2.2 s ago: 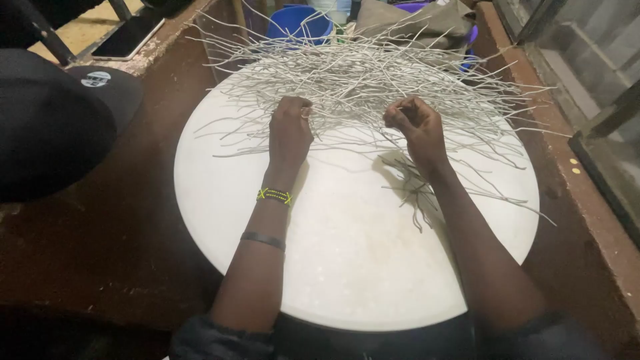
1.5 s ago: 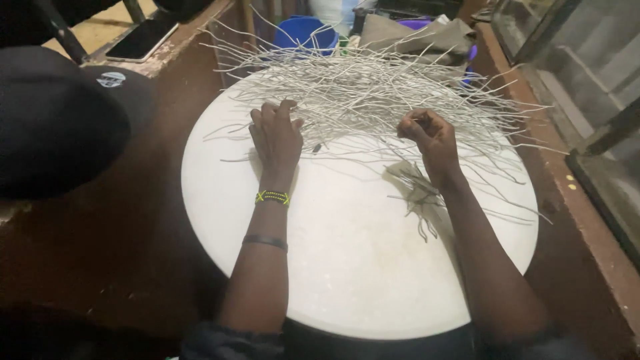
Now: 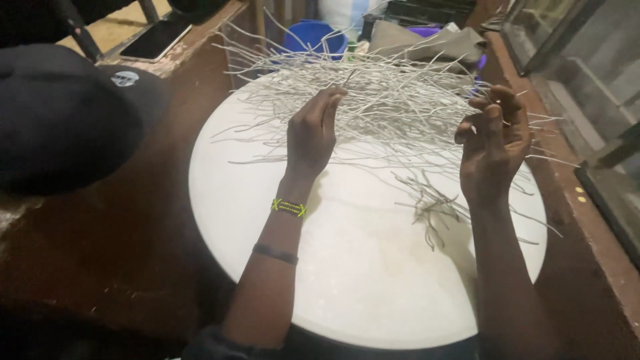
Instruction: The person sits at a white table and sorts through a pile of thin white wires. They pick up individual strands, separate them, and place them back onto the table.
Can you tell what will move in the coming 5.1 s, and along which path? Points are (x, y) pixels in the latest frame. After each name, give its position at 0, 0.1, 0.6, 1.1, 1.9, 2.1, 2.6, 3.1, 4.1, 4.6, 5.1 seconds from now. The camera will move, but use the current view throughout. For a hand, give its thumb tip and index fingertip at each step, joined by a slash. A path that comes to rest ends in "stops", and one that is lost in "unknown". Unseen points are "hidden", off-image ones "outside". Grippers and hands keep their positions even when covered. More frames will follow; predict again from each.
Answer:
long thin white wire: (345, 84) (350, 85) (390, 95) (436, 106) (467, 122) (466, 123) (460, 137) (451, 138) (437, 130) (430, 140) (428, 151)
left hand: (336, 100)/(344, 92) (339, 100)/(349, 96) (357, 91)/(352, 57) (388, 121)/(412, 96) (406, 139)/(426, 136) (400, 143)/(427, 131) (390, 144)/(415, 137) (377, 154)/(395, 147) (402, 127)/(415, 131) (418, 136)/(431, 144) (412, 159)/(422, 162)
right hand: (494, 106)/(495, 93) (502, 107)/(515, 84) (489, 108)/(479, 100) (473, 113)/(472, 96) (439, 142)/(443, 129) (434, 142)/(442, 133) (429, 134)/(446, 144) (418, 130)/(406, 141) (447, 123)/(428, 124) (438, 129)/(430, 140) (441, 136)/(422, 146)

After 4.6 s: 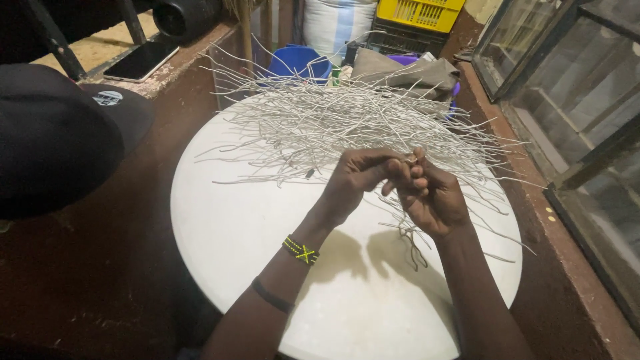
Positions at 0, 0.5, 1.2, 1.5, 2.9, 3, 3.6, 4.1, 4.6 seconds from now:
long thin white wire: (412, 162) (411, 173) (438, 162) (443, 164) (415, 162) (432, 154) (429, 167) (410, 173) (404, 165)
left hand: (401, 159)/(413, 167) (396, 181)/(405, 184) (365, 162)/(373, 165) (367, 172)/(386, 173) (371, 165)/(389, 157) (375, 166)/(390, 160) (381, 176)/(390, 173) (357, 167)/(375, 167) (377, 166)/(388, 168)
right hand: (419, 152)/(412, 162) (422, 158)/(404, 168) (415, 151)/(401, 151) (407, 154)/(394, 163) (426, 143)/(404, 147) (432, 143)/(405, 147) (413, 168)/(409, 170) (390, 168)/(388, 148) (415, 166)/(396, 158)

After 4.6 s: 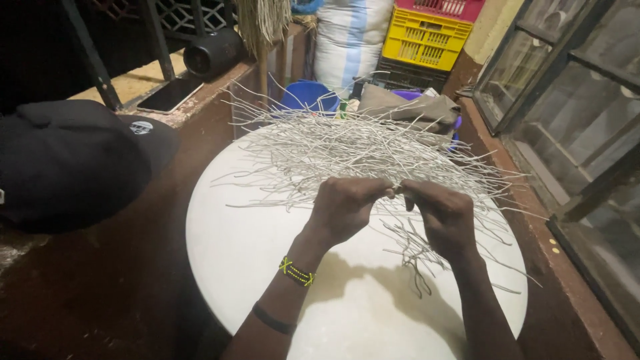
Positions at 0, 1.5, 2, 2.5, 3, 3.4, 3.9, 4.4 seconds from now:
long thin white wire: (405, 190) (410, 181) (403, 208) (378, 258) (391, 207) (398, 222) (437, 341) (424, 243)
left hand: (380, 190)/(390, 193) (392, 181)/(406, 175) (364, 209)/(382, 211) (346, 250)/(355, 259) (374, 203)/(387, 202) (374, 221)/(390, 220) (391, 331)/(407, 338) (364, 243)/(375, 246)
right hand: (415, 191)/(397, 183) (418, 190)/(401, 180) (421, 210)/(404, 214) (390, 255)/(384, 267) (403, 217)/(382, 198) (422, 237)/(388, 218) (454, 317)/(424, 348) (405, 264)/(384, 252)

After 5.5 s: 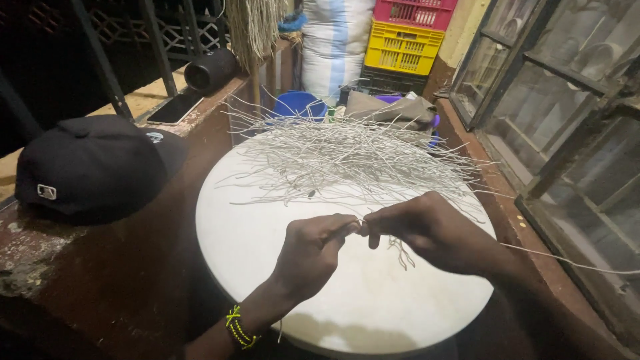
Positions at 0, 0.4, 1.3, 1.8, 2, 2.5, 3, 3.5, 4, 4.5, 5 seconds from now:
long thin white wire: (400, 225) (406, 280) (368, 224) (319, 224) (307, 223) (290, 218) stops
short white wire piece: hidden hidden (338, 237) (304, 228) (303, 227) (345, 229) (358, 250) (352, 251) (336, 281) (337, 284) (350, 263)
left hand: (348, 231)/(362, 233) (360, 298)/(389, 295) (322, 180)/(340, 174) (266, 168)/(280, 158) (269, 172)/(280, 162) (304, 185)/(312, 186) (310, 209)/(333, 225) (311, 220)/(328, 241) (338, 232)/(329, 250) (344, 233)/(344, 259) (302, 241)/(322, 251)
right hand: (386, 232)/(360, 236) (434, 276)/(407, 299) (373, 234)/(365, 231) (294, 254)/(296, 258) (290, 254)/(286, 252) (337, 248)/(325, 234) (359, 260)/(359, 284) (358, 256)/(350, 268) (373, 300)/(345, 299) (381, 301)/(345, 302) (372, 269)/(351, 262)

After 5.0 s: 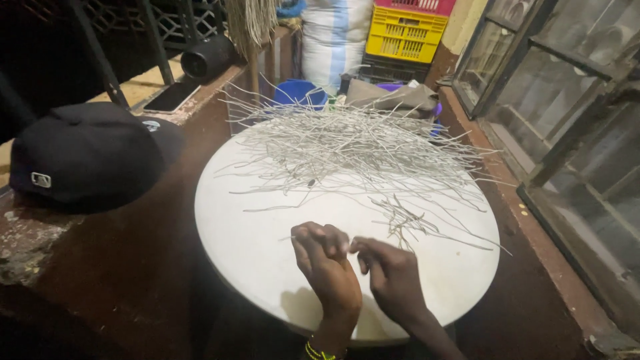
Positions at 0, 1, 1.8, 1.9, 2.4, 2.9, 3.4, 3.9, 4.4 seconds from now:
short white wire piece: (349, 251) (349, 266) (358, 286) (360, 282) (370, 222) (370, 229) (385, 332) (366, 330) (363, 246)
left hand: (299, 229)/(321, 239) (339, 223)/(345, 241) (355, 288)/(357, 299) (353, 281)/(358, 293) (365, 225)/(373, 217) (350, 250)/(365, 235) (362, 332)/(369, 351) (334, 311)/(360, 331) (334, 256)/(354, 259)
right hand: (371, 257)/(350, 250) (361, 278)/(350, 278) (404, 305)/(358, 299) (381, 290)/(354, 290) (388, 238)/(370, 223) (389, 240)/(370, 229) (400, 338)/(387, 349) (383, 325)/(373, 337) (409, 269)/(369, 257)

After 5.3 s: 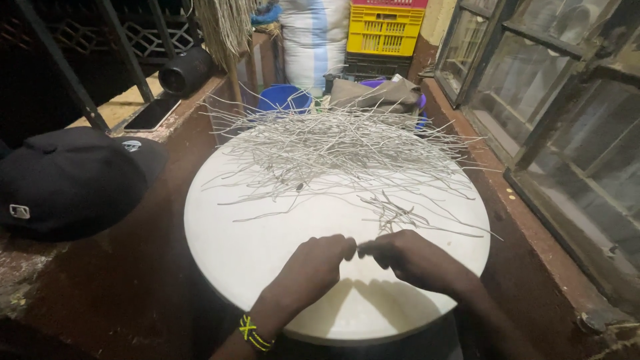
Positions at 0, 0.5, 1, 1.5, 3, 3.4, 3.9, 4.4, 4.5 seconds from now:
long thin white wire: (278, 212) (278, 212) (278, 212) (278, 212) (278, 212) (278, 212) (278, 212) (274, 202) (282, 186)
short white wire piece: (357, 247) (381, 318) (356, 257) (367, 309) (406, 209) (402, 206) hidden hidden hidden
left hand: (330, 261)/(346, 260) (372, 326)/(374, 343) (329, 277)/(343, 273) (344, 318)/(342, 318) (337, 234)/(344, 216) (332, 251)/(345, 240) (313, 225)/(320, 213) (292, 186)/(289, 186) (291, 182)/(289, 182)
right hand: (398, 257)/(358, 259) (393, 320)/(391, 342) (381, 264)/(365, 275) (419, 307)/(378, 326) (409, 209)/(408, 205) (407, 196)/(407, 194) (404, 192)/(400, 184) (408, 208)/(403, 200) (413, 206)/(406, 196)

